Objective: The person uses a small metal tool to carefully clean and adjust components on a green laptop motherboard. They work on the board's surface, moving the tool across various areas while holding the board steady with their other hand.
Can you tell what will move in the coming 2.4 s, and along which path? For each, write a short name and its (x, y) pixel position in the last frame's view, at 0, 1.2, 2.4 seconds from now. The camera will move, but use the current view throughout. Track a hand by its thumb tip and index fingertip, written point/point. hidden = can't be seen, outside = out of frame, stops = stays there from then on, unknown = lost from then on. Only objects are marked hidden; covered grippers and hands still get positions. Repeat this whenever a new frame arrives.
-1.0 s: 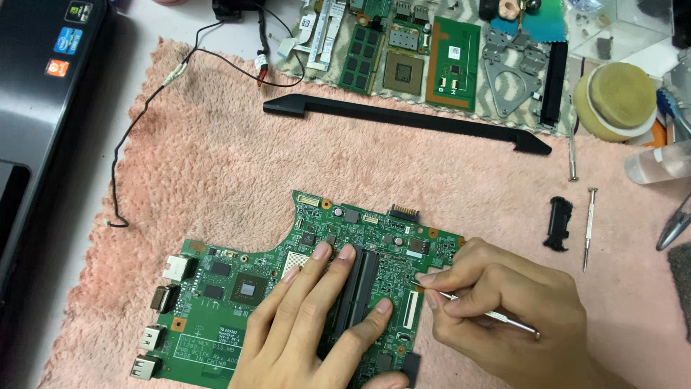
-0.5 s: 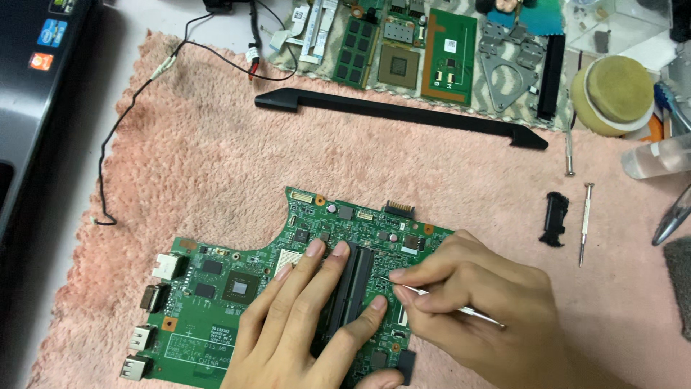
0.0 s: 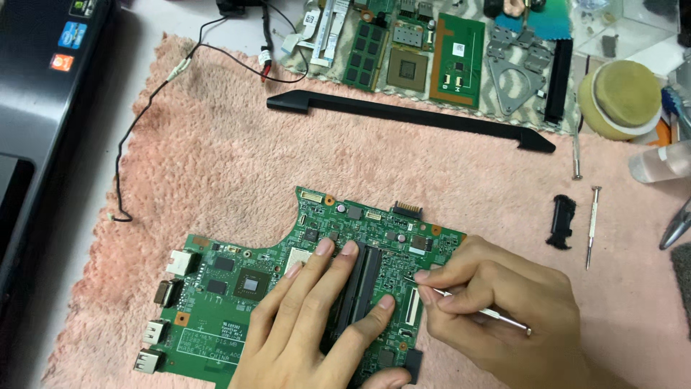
small silver precision screwdriver: (470, 305) (462, 306) (464, 320)
left hand: (410, 376)/(393, 300) (410, 378)/(392, 299) outside/(396, 357)
right hand: (418, 297)/(450, 311) (414, 302)/(449, 316) (415, 318)/(453, 343)

